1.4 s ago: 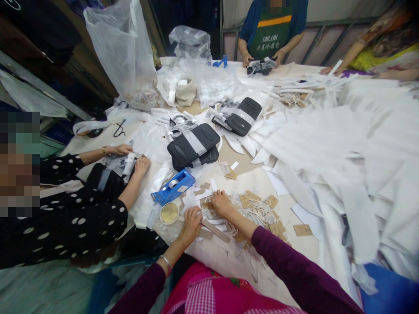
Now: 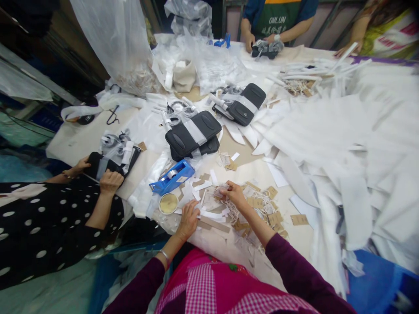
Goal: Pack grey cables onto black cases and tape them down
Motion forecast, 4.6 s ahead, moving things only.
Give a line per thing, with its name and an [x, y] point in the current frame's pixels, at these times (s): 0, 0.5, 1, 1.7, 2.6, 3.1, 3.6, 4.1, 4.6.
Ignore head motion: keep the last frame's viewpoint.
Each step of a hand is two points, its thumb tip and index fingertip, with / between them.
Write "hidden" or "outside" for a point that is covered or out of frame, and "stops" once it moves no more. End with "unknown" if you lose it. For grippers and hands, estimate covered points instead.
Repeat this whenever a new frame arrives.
bunch of white and brown card strips: [209, 218] [211, 218] [201, 219] [205, 222] [202, 224] [203, 223] [202, 226] [195, 222] [190, 223]
left hand: [195, 217]/[200, 217] [197, 224]/[205, 211] [206, 225]/[207, 216] [198, 225]/[202, 222] [196, 228]/[202, 228] [197, 229]/[202, 228] [196, 227]/[201, 227] [190, 228]/[195, 228] [187, 228]/[191, 227]
right hand: [221, 190]/[223, 191] [272, 199]/[273, 192] [223, 216]/[219, 214] [213, 211]/[211, 210] [205, 215]/[207, 212] [220, 210]/[222, 211] [251, 208]/[247, 200] [198, 207]/[201, 205] [196, 205]/[195, 204]

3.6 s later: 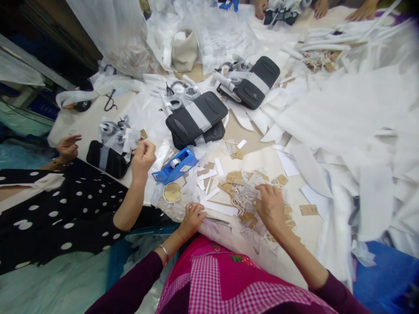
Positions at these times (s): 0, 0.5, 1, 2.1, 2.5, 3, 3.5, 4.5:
bunch of white and brown card strips: [207, 215] [200, 212] [195, 213] [195, 208] [193, 208] [192, 210] [197, 211] [202, 208]
left hand: [200, 216]/[206, 216] [194, 217]/[199, 217] [191, 216]/[196, 216] [187, 217]/[192, 213] [186, 217]/[192, 213] [187, 218]/[196, 206] [188, 217]/[193, 214] [188, 215]/[194, 213]
right hand: [259, 198]/[254, 190] [202, 196]/[205, 195] [200, 194]/[199, 193] [204, 199]/[202, 194] [198, 200]/[198, 199] [194, 204]/[190, 198] [215, 192]/[209, 189] [270, 180]/[272, 172]

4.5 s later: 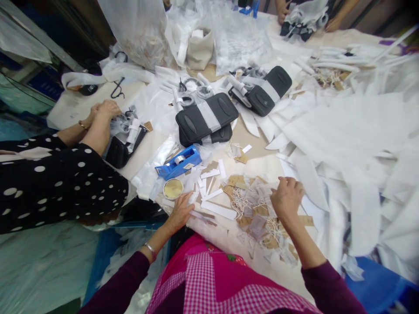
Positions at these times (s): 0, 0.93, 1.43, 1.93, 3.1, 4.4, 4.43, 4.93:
bunch of white and brown card strips: [202, 208] [198, 205] [191, 190] [199, 184] [202, 189] [198, 174] stops
long white card strip: [219, 210] [220, 189] [230, 184] hidden hidden hidden hidden hidden
short white card strip: [222, 168] [222, 168] [222, 168] [222, 168] [222, 168] [222, 168] [222, 168] [209, 172]
left hand: [188, 213]/[193, 211] [189, 211]/[192, 211] [196, 187]/[195, 181] [198, 180]/[199, 171] [223, 174]/[226, 176] [198, 177]/[200, 164] stops
right hand: [274, 188]/[276, 180] [220, 195]/[220, 195] [226, 180]/[227, 178] unknown

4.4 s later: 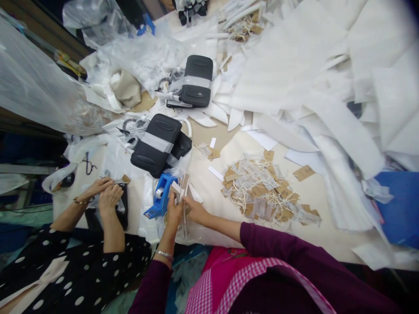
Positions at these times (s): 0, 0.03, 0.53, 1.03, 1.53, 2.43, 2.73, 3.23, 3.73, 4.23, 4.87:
bunch of white and brown card strips: [183, 197] [183, 197] [184, 194] [184, 193] [196, 191] hidden hidden [199, 196] stops
short white card strip: [216, 173] [216, 173] [203, 181] [193, 191] hidden hidden hidden hidden hidden hidden hidden
small white label: [213, 142] [213, 142] [213, 142] [213, 142] [213, 142] hidden hidden [220, 150] [220, 150] [205, 139] [197, 136]
left hand: [184, 199]/[179, 187] [183, 199]/[179, 187] [183, 199]/[179, 187] [185, 199]/[180, 189] [193, 202]/[191, 186] unknown
right hand: [187, 213]/[180, 200] [191, 208]/[184, 196] [206, 185]/[203, 182] [188, 207]/[185, 201] [217, 181]/[208, 176] unknown

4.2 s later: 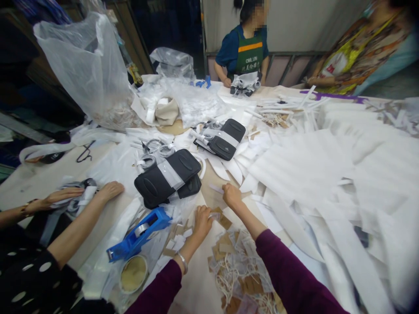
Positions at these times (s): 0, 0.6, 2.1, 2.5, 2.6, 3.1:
small white label: [216, 188] [209, 181] hidden [218, 260] [224, 270] [228, 300]
left hand: [212, 218]/[213, 216] [215, 231]/[218, 225] unknown
right hand: [228, 191]/[224, 192] [215, 180]/[211, 182] unknown

